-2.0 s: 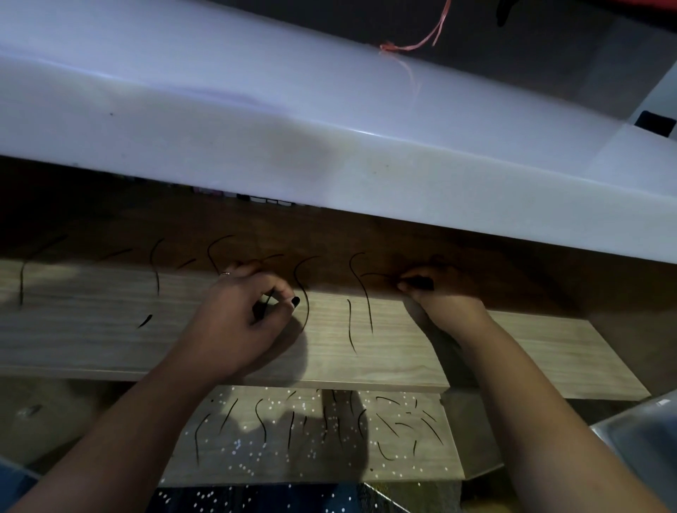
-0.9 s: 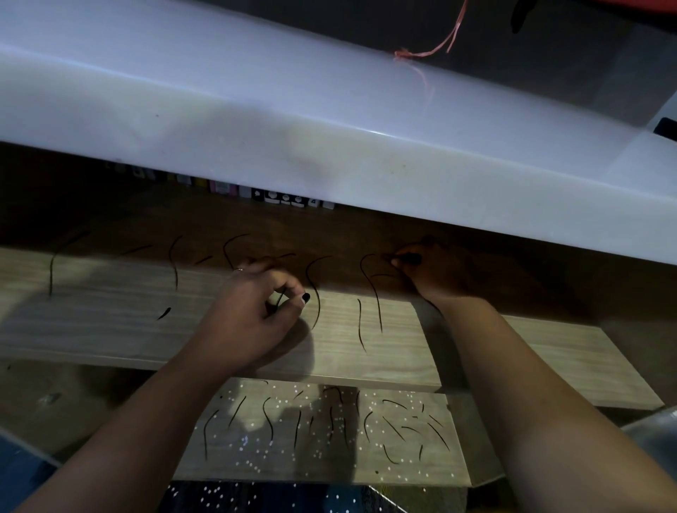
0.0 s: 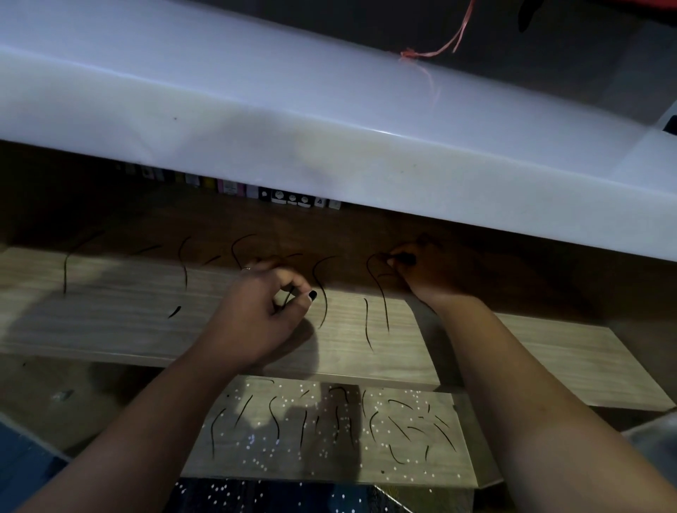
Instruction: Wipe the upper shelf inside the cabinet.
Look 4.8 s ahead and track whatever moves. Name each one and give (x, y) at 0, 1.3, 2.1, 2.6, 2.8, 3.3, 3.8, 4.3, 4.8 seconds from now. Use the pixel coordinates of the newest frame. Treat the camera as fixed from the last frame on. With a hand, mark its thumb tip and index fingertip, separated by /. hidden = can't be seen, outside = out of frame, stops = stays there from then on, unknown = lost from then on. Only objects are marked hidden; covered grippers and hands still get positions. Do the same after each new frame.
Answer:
dark olive cleaning cloth: (403, 259) (390, 267) (406, 272) (434, 277) (424, 284) (410, 326) (381, 259) (387, 277) (385, 243)
right hand: (390, 256)/(390, 252) (378, 264)/(375, 259) (394, 267)/(392, 265) (426, 270)/(424, 267) (414, 279)/(412, 275) (396, 323)/(386, 313) (373, 257)/(367, 253) (370, 279)/(367, 275) (371, 243)/(375, 241)

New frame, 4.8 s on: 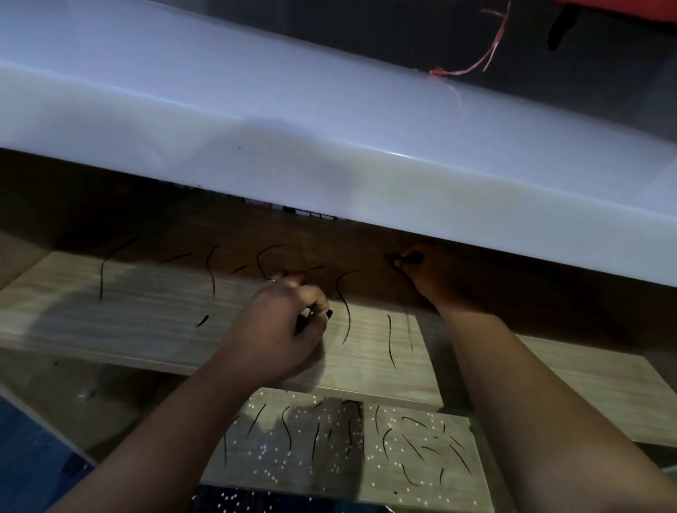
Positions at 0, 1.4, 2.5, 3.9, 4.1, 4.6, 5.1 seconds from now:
dark olive cleaning cloth: (408, 258) (404, 268) (413, 272) (424, 328) (424, 320) (426, 379) (404, 305)
right hand: (394, 258)/(398, 256) (393, 263)/(399, 264) (404, 266)/(405, 266) (412, 320)/(406, 314) (412, 314)/(408, 308) (405, 375)/(398, 369) (389, 305)/(385, 299)

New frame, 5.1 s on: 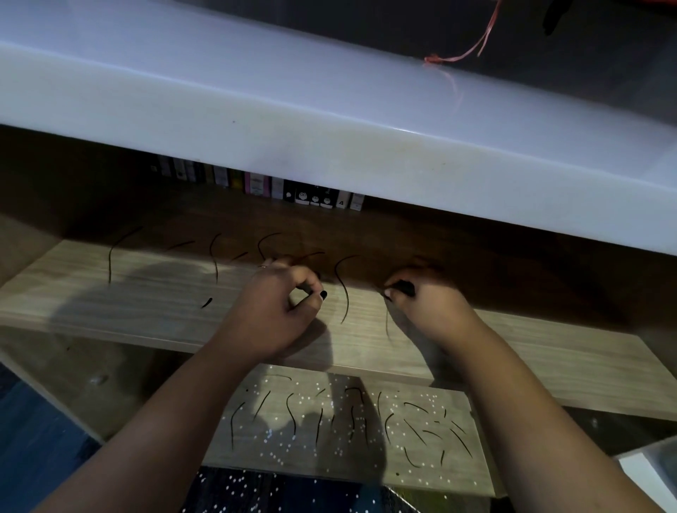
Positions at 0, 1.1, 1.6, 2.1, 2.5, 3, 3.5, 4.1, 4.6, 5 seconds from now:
dark olive cleaning cloth: (401, 288) (405, 323) (398, 287) (408, 341) (399, 288) (412, 359) (408, 325) (362, 342) (377, 233) (362, 245)
left hand: (319, 293)/(322, 289) (319, 294)/(323, 290) (320, 292)/(325, 289) (324, 292)/(328, 289) (320, 292)/(325, 288) (323, 289)/(327, 289) (419, 393)/(395, 346) (336, 295)/(356, 342) (281, 279)/(283, 294) (275, 274)/(279, 286)
right hand: (386, 287)/(382, 282) (387, 322)/(382, 316) (383, 285)/(381, 282) (389, 337)/(383, 333) (386, 284)/(384, 281) (385, 362)/(381, 359) (429, 287)/(424, 288) (368, 352)/(358, 299) (373, 234)/(382, 228) (363, 250)/(360, 242)

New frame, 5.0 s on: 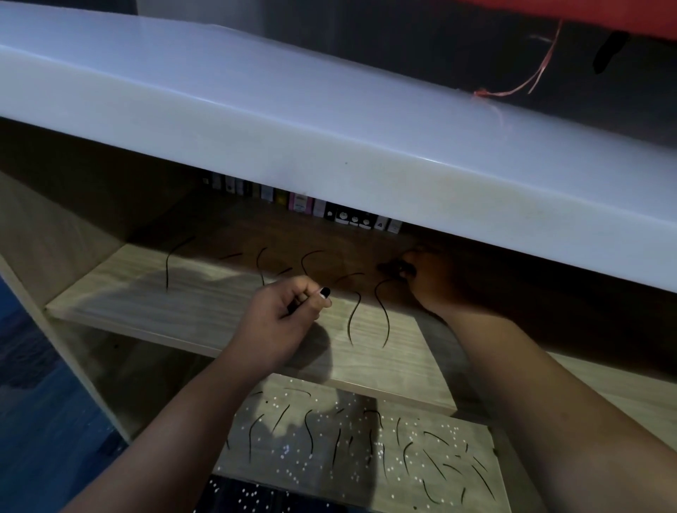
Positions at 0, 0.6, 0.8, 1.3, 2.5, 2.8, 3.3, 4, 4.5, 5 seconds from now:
dark olive cleaning cloth: (400, 269) (396, 274) (396, 275) (388, 293) (387, 303) (388, 318) (391, 315) (393, 314) (388, 314) (387, 317)
right hand: (402, 273)/(397, 265) (407, 274)/(390, 263) (399, 276)/(392, 267) (388, 291)/(373, 283) (389, 303)/(370, 293) (394, 322)/(376, 308) (394, 319)/(377, 304) (393, 316)/(378, 301) (390, 315)/(376, 303) (390, 321)/(374, 306)

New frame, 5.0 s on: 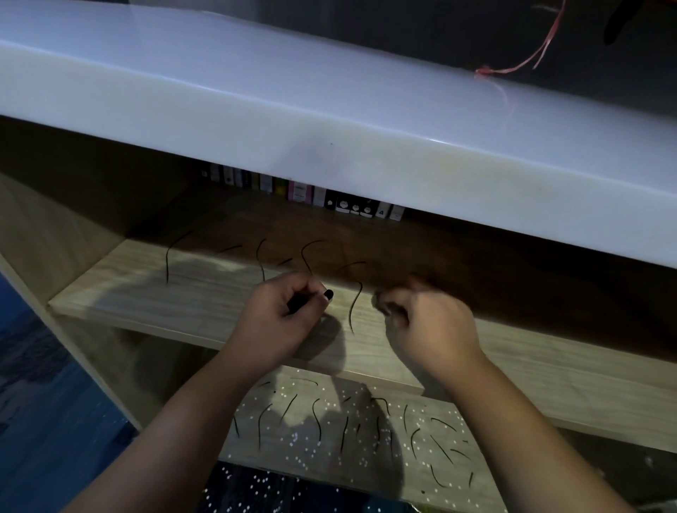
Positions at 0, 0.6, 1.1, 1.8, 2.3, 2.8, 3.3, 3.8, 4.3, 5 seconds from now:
dark olive cleaning cloth: (389, 306) (398, 278) (389, 256) (359, 263) (348, 271) (373, 258) (357, 254) (356, 272) (348, 272) (362, 260)
left hand: (323, 295)/(326, 301) (280, 271)/(285, 277) (227, 265)/(248, 254) (230, 273)/(252, 263) stops
right hand: (392, 309)/(376, 295) (399, 277)/(384, 272) (390, 260)/(388, 249) (364, 261)/(342, 260) (353, 268)/(333, 264) (377, 258)/(364, 254) (360, 252)/(349, 248) (353, 271)/(337, 266) (345, 270)/(331, 265) (362, 259)/(349, 254)

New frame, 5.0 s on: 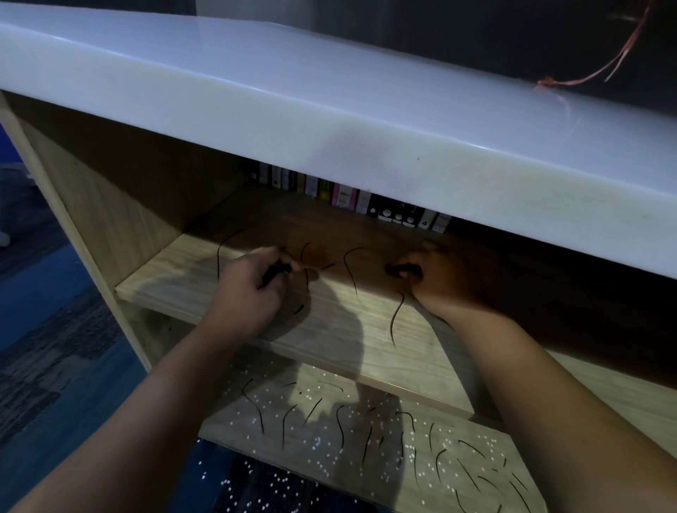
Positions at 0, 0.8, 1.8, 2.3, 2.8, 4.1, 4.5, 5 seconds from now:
dark olive cleaning cloth: (404, 271) (412, 289) (424, 290) (413, 296) (407, 304) (403, 289) (416, 313) (413, 316)
right hand: (404, 269)/(391, 263) (415, 287)/(396, 282) (416, 290)/(407, 284) (408, 294)/(400, 289) (402, 304)/(401, 300) (388, 294)/(385, 290) (407, 317)/(393, 308) (400, 321)/(393, 318)

